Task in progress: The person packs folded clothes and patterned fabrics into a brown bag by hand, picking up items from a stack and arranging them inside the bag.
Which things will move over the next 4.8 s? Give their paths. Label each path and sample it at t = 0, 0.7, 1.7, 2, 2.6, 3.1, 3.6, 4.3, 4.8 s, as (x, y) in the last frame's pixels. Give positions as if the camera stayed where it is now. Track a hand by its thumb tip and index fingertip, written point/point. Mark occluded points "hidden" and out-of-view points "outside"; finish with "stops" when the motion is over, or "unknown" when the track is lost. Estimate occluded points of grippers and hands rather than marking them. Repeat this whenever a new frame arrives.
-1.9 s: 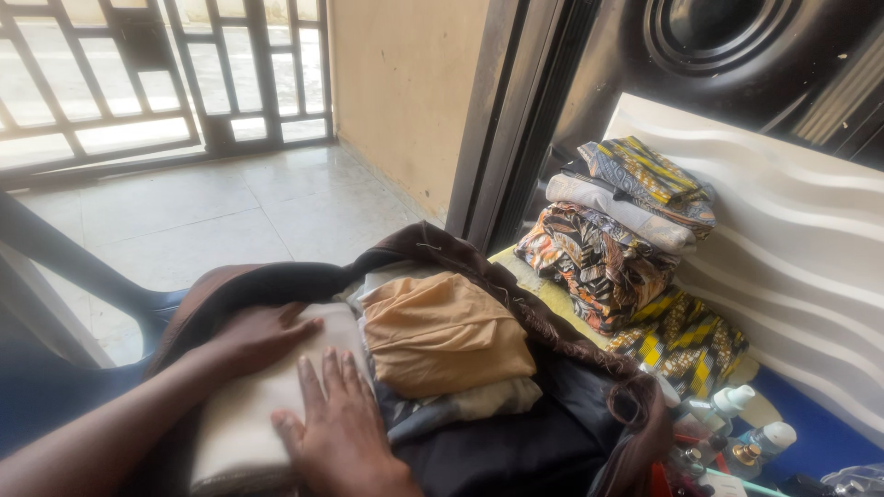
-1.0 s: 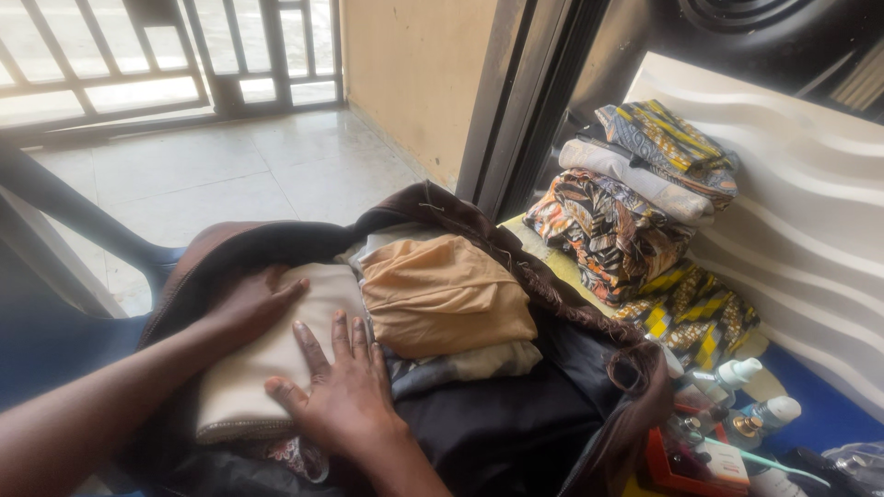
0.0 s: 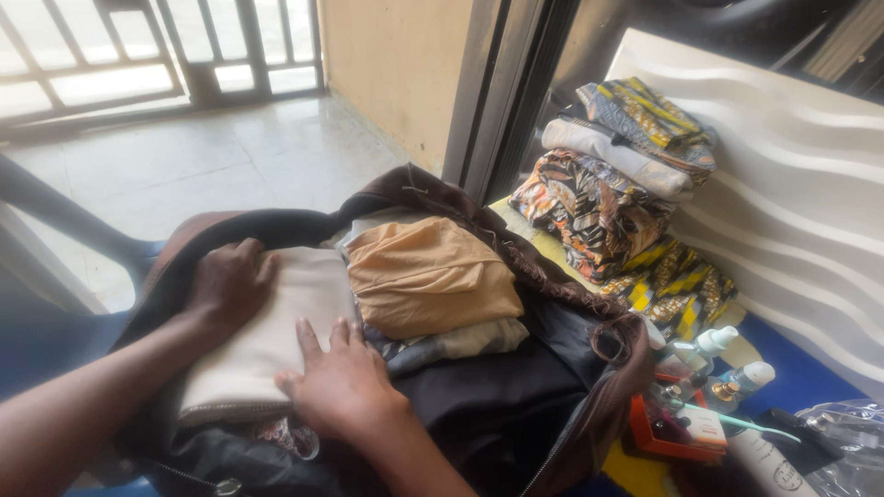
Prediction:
cream folded cloth: (269, 338) (271, 297) stops
left hand: (277, 257)/(260, 256) (424, 256)/(417, 225) stops
right hand: (276, 373)/(306, 313) (419, 279)/(441, 243) stops

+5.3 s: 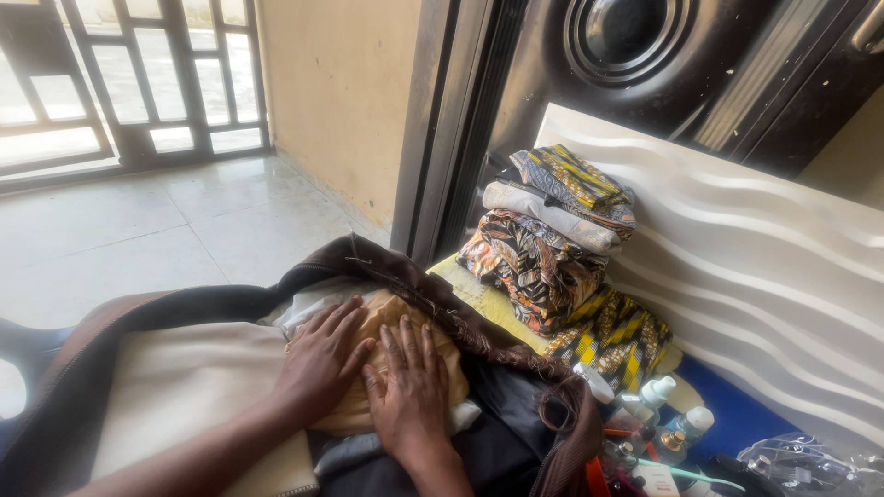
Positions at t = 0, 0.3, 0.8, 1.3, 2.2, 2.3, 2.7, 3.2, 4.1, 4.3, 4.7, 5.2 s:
tan folded garment: (385, 360) (384, 359) (377, 357) (373, 351) (383, 343) (382, 344) (390, 340) stops
brown bag: (318, 391) (318, 391) (318, 391) (309, 381) (314, 364) (312, 370) (317, 369) (312, 380) (302, 379) (297, 380) (316, 396) (316, 396)
left hand: (369, 342)/(359, 305) (368, 341)/(357, 306) (374, 330)/(362, 294) (416, 432)/(435, 351) (426, 401)/(435, 334) (429, 405)/(435, 334) (432, 393)/(441, 322) (460, 383)/(457, 318) (432, 385)/(447, 331) (433, 383)/(447, 328) (431, 402)/(450, 342) (392, 353)/(385, 307)
right hand: (367, 368)/(389, 323) (366, 367)/(388, 323) (452, 345)/(471, 319) (492, 360)/(508, 353) (485, 303)/(505, 298) (485, 310)/(506, 307) (486, 312)/(499, 304) (485, 315)/(502, 295) (450, 312)/(456, 300) (471, 314)/(478, 303) (441, 351)/(442, 328) (388, 363)/(405, 317)

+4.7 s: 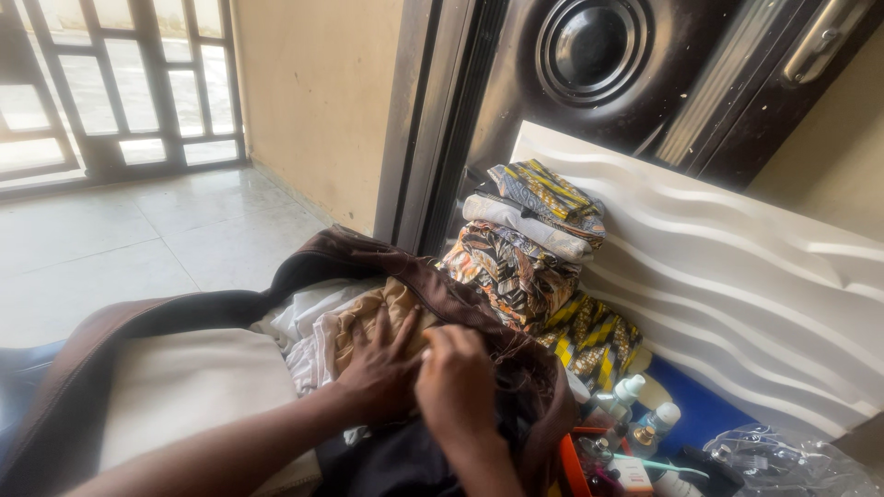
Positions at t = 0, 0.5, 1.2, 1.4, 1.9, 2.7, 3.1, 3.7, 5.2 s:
cream folded cloth: (204, 411) (204, 411) (204, 411) (213, 427) (188, 447) (231, 413) stops
tan folded garment: (384, 334) (384, 341) (388, 341) (389, 338) (389, 337) (390, 340) (395, 344) (393, 336) (404, 344)
white crumpled garment: (304, 329) (304, 329) (320, 355) (311, 344) (311, 344) (317, 349) (323, 347) (318, 339) (309, 324)
left hand: (422, 400)/(439, 344) (384, 355)/(376, 312) (333, 327)/(331, 295) (289, 344)/(279, 307) (247, 387)/(245, 349) (355, 313)/(304, 297) (363, 314)/(311, 293) (353, 315)/(297, 291) (432, 362)/(426, 332)
right hand: (432, 350)/(433, 329) (382, 363)/(398, 320) (345, 394)/(379, 320) (347, 392)/(378, 318) (353, 393)/(381, 320) (371, 375)/(381, 323) (366, 378)/(385, 319) (375, 384)/(399, 316) (379, 468)/(380, 454)

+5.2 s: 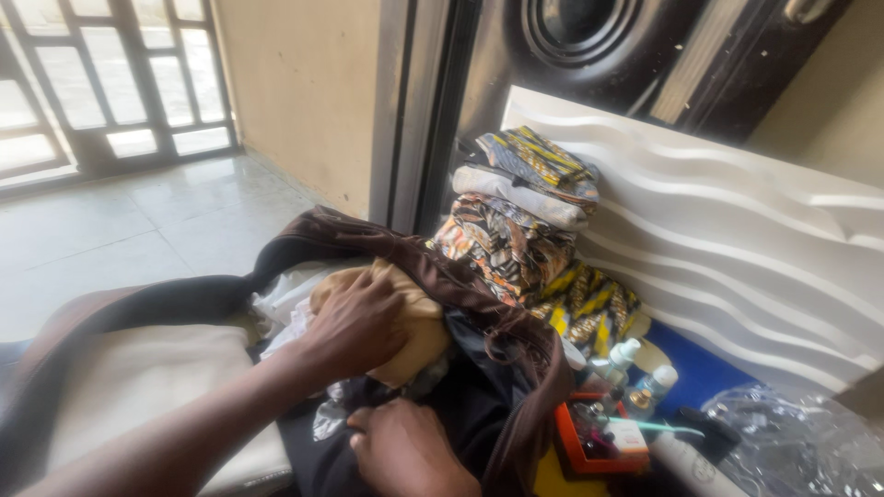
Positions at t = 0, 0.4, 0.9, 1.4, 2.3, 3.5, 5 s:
tan folded garment: (384, 320) (359, 316) stops
yellow and black patterned fabric: (541, 156) (541, 156) (541, 156) (541, 156) (541, 156) (478, 151) (457, 198)
blue-grey patterned fabric: (535, 174) (535, 174) (535, 174) (535, 174) (535, 174) (535, 174) (511, 153)
left hand: (401, 335)/(395, 306) (378, 355)/(380, 304) (377, 361)/(383, 306) (460, 227)/(448, 222) (464, 162)/(477, 171) (461, 168)/(471, 167) (451, 190)/(448, 187)
right hand: (351, 444)/(353, 431) (382, 345)/(400, 300) (376, 369)/(399, 322) (444, 262)/(445, 255) (536, 201)/(550, 192) (494, 166)/(496, 160) (512, 184)/(525, 144)

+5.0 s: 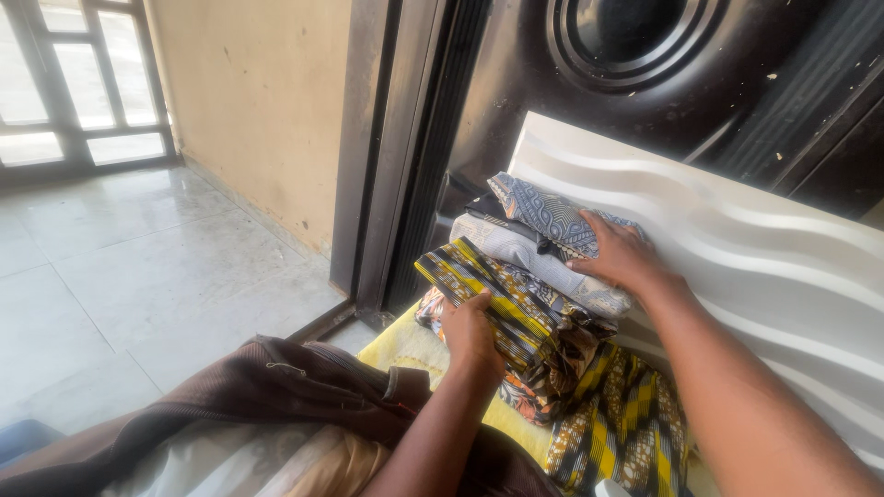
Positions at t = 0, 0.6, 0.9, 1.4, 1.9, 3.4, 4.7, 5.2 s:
yellow and black patterned fabric: (490, 301) (495, 303) (498, 300) (462, 283) hidden hidden hidden hidden
blue-grey patterned fabric: (559, 221) (556, 209) (578, 167) (500, 246) (466, 281) outside outside outside
left hand: (485, 292)/(477, 281) (491, 296)/(483, 287) (495, 291)/(483, 286) (486, 262)/(515, 253) (442, 301)/(468, 295) outside outside outside
right hand: (563, 269)/(581, 210) (588, 248)/(595, 213) (609, 187)/(618, 167) (526, 275)/(508, 232) (477, 395)/(459, 322) outside outside outside

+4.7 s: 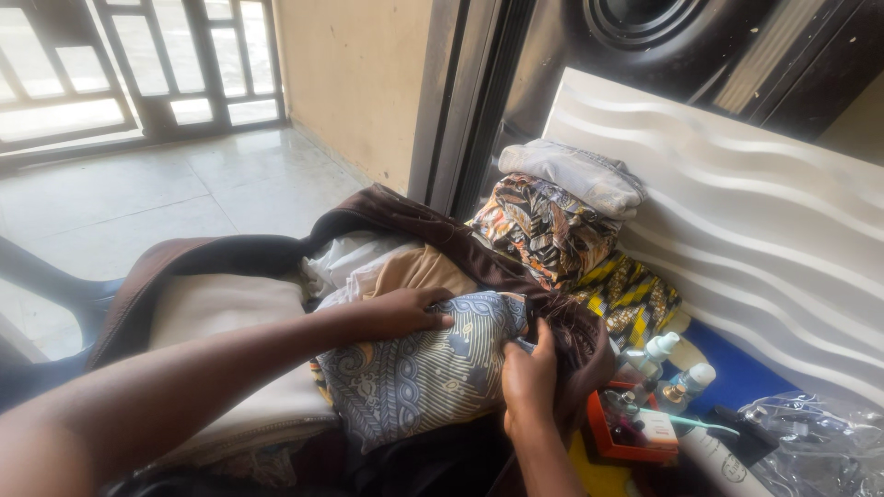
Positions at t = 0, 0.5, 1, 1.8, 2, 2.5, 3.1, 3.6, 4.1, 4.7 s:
brown bag: (359, 359) (359, 359) (344, 333) (342, 333) (339, 338) (343, 347) stops
blue-grey patterned fabric: (425, 364) (423, 362) (437, 357) (443, 352) (442, 352) (441, 356) (427, 360) (440, 357) (437, 360) (440, 353)
left hand: (453, 322)/(450, 302) (491, 395)/(507, 329) (490, 375)/(499, 323) (503, 365)/(502, 316) (504, 362)/(504, 316) (482, 350)/(478, 292) (449, 374)/(443, 311) (420, 410)/(441, 308) (371, 430)/(434, 313) (369, 418)/(440, 308)
right hand: (510, 341)/(541, 320) (519, 336)/(554, 305) (559, 303)/(551, 257) (525, 296)/(542, 274) (520, 286)/(538, 274) (460, 312)/(476, 293) (466, 305)/(495, 301) (429, 318)/(458, 296) (446, 433)/(442, 303) (453, 405)/(442, 301)

